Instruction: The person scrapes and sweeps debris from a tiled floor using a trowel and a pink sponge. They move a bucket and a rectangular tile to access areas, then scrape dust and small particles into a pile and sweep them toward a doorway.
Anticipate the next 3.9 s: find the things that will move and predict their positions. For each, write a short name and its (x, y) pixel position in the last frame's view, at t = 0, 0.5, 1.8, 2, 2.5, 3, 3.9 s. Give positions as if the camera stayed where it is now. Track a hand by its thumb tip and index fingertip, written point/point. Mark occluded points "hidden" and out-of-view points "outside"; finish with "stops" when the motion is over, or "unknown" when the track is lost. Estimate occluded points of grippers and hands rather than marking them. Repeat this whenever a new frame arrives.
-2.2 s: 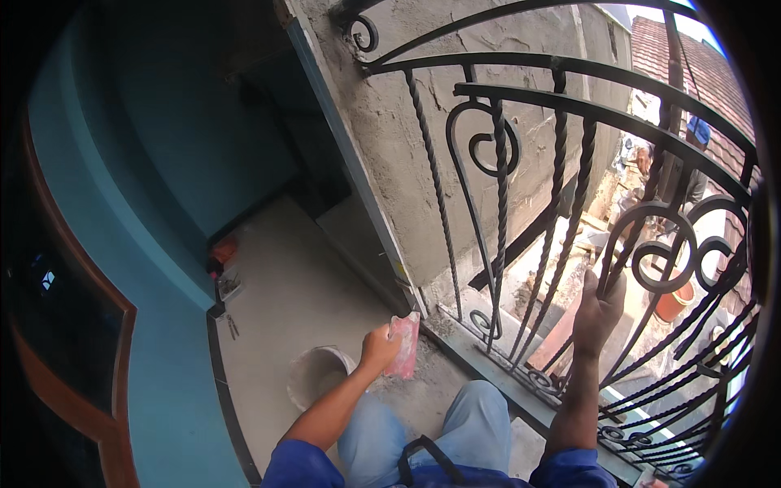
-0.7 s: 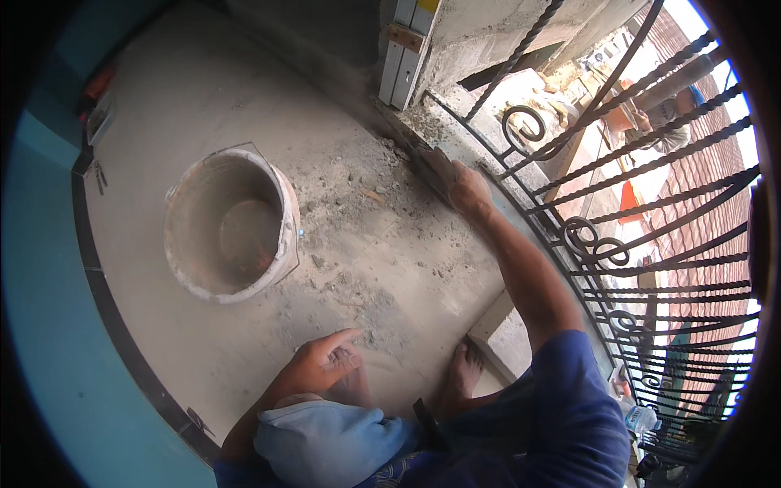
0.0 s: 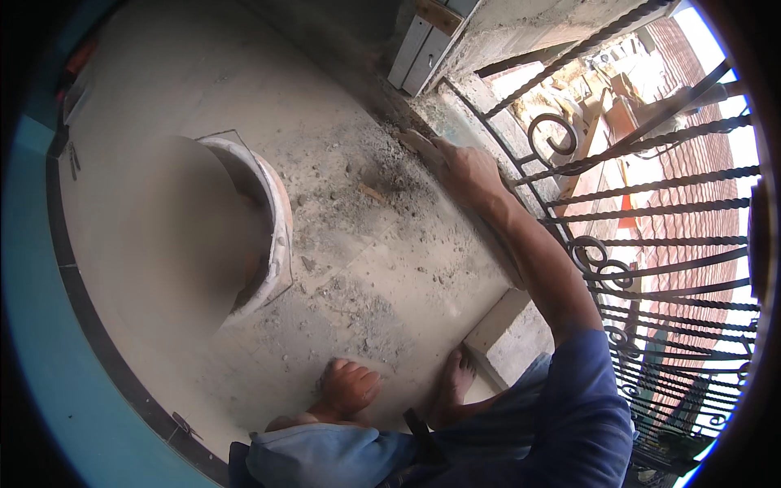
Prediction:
pink flat plastic scraper: (427, 156) (436, 161) (403, 122) (414, 133) (423, 140) (396, 144) (483, 257)
right hand: (444, 157)/(439, 150) (443, 161)/(439, 156) (409, 116)/(411, 116) (415, 124)/(415, 122) (420, 131)/(414, 129) (416, 158)/(406, 149) (479, 271)/(478, 268)

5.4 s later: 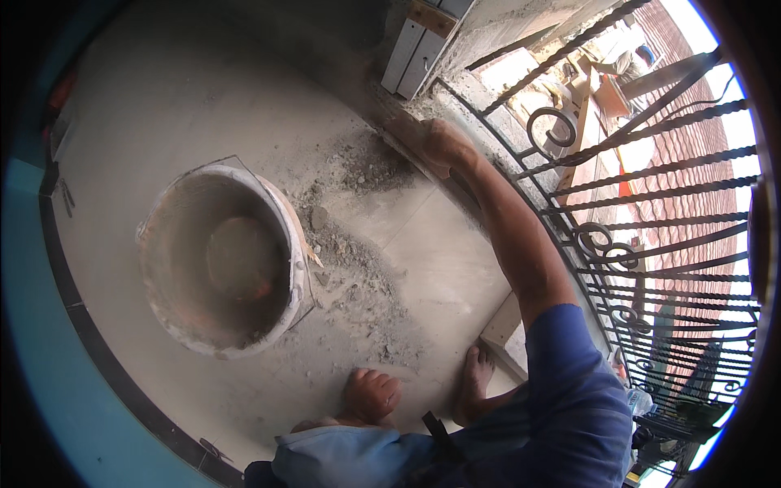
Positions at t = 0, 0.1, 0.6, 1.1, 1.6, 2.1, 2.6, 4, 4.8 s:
pink flat plastic scraper: (416, 142) (417, 150) (419, 151) (423, 156) (411, 151) (408, 136) (394, 118) (392, 118) (401, 132)
right hand: (420, 139)/(416, 138) (414, 140)/(416, 141) (426, 146)/(419, 144) (429, 151)/(425, 149) (413, 149)/(409, 151) (407, 127)/(411, 127) (391, 114)/(394, 111) (377, 118)/(383, 110) (386, 127)/(382, 119)

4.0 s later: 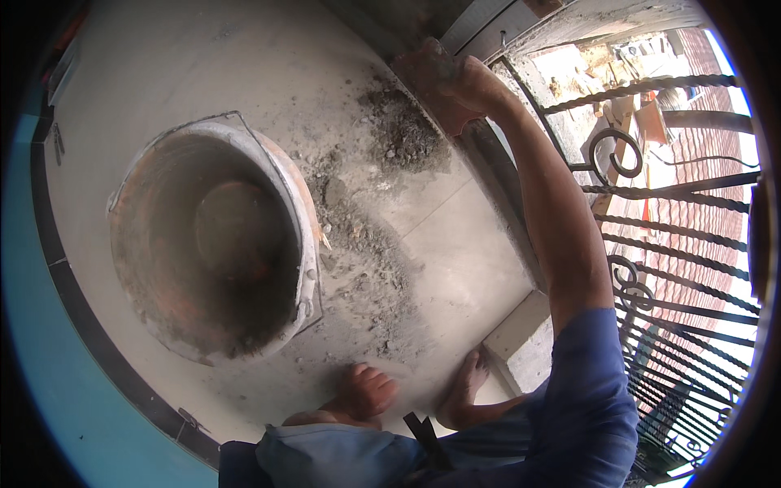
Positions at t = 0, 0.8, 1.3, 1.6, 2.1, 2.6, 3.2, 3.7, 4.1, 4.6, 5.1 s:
pink flat plastic scraper: (439, 88) (447, 107) (397, 51) (463, 109) (462, 141) (437, 118) (376, 90) (455, 154) (446, 179) (459, 169) (435, 124)
right hand: (423, 84)/(429, 76) (432, 97)/(426, 86) (402, 52)/(391, 35) (454, 91)/(452, 89) (478, 145)/(470, 147) (449, 136)/(440, 126) (383, 107)/(383, 103) (461, 178)/(455, 165) (455, 184)/(450, 169) (462, 170)/(454, 154) (443, 118)/(431, 107)

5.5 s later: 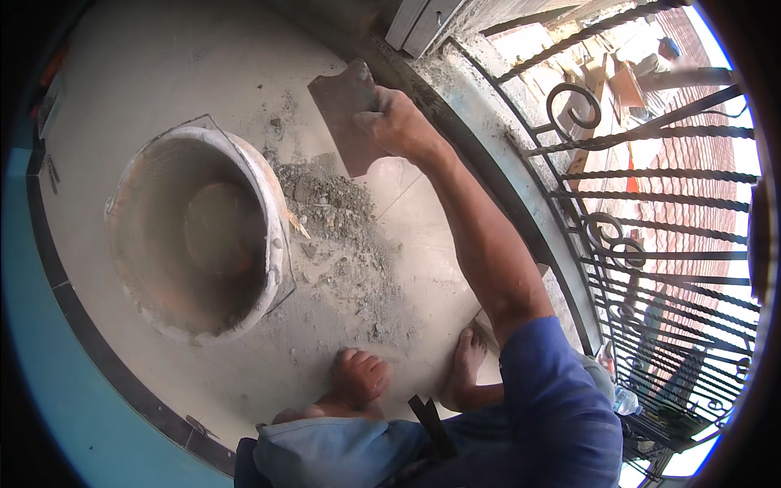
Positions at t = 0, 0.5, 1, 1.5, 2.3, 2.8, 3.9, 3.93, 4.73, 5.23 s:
pink flat plastic scraper: (349, 117) (370, 215) (381, 249) (487, 252) (407, 213) (435, 130) (424, 132) (419, 128) (396, 81) (390, 85)
left hand: (385, 372)/(382, 371) (380, 365)/(377, 369) (382, 363)/(378, 367) (385, 362)/(382, 367) (384, 361)/(381, 363) (390, 352)/(388, 350) (344, 73)/(333, 66) (343, 73)/(332, 66) (347, 72)/(353, 64) (336, 72)/(331, 54)
right hand: (362, 120)/(353, 113) (399, 240)/(388, 223) (408, 265)/(402, 253) (488, 272)/(488, 260) (423, 229)/(418, 222) (455, 142)/(449, 134) (457, 154)/(437, 140) (453, 149)/(432, 135) (422, 104)/(415, 93) (414, 100)/(402, 91)

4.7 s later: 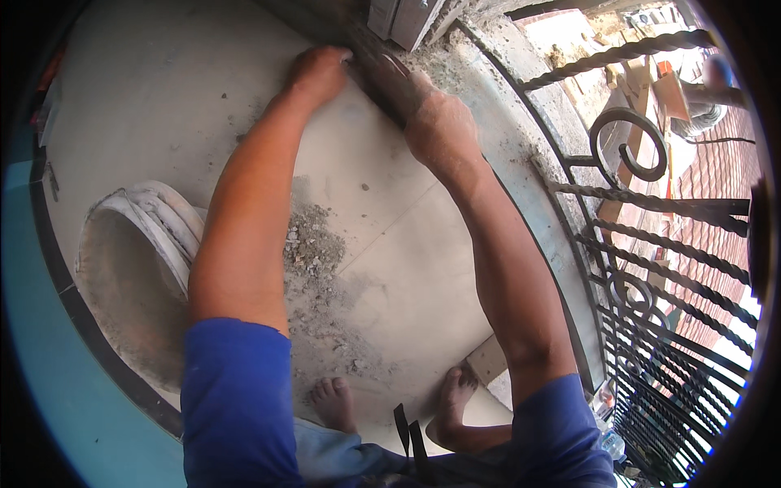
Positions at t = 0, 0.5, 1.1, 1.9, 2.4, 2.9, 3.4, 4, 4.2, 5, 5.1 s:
pink flat plastic scraper: (388, 81) (375, 88) (377, 135) (439, 228) (482, 357) (542, 412) (587, 428) outside outside hidden hidden
left hand: (337, 66)/(347, 55) (322, 67)/(318, 45) (366, 178)/(362, 152) (305, 416)/(303, 421) (313, 391)/(333, 395) (371, 446)/(361, 440) outside outside outside unknown
right hand: (421, 111)/(413, 95) (408, 107)/(393, 95) (417, 158)/(397, 135) (476, 233)/(457, 224) (495, 371)/(493, 368) (550, 427)/(551, 419) (589, 437)/(587, 429) outside outside unknown

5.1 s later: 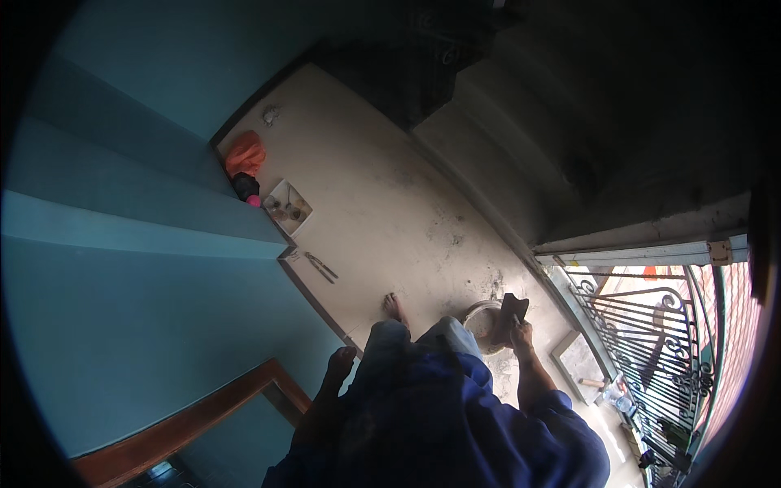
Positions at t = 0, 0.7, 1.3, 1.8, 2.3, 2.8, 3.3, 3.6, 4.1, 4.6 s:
pink flat plastic scraper: (511, 318) (472, 192) (362, 114) (343, 128) (328, 139) (325, 156) (322, 175) (333, 196) (319, 140) (361, 163)
left hand: (353, 351)/(354, 353) (350, 256)/(346, 261) (346, 194)/(339, 211) (378, 168)/(374, 197) (386, 166)/(382, 195) (379, 161)/(376, 191) (369, 172)/(369, 200) (364, 184)/(358, 208) (376, 201)/(367, 222) (378, 195)/(366, 215)
right hand: (512, 318)/(509, 321) (474, 196)/(477, 195) (362, 109)/(365, 109) (342, 89)/(338, 88) (333, 136)/(324, 139) (291, 147)/(284, 149) (329, 172)/(319, 177) (339, 195)/(331, 198) (335, 149)/(329, 150) (371, 158)/(361, 160)

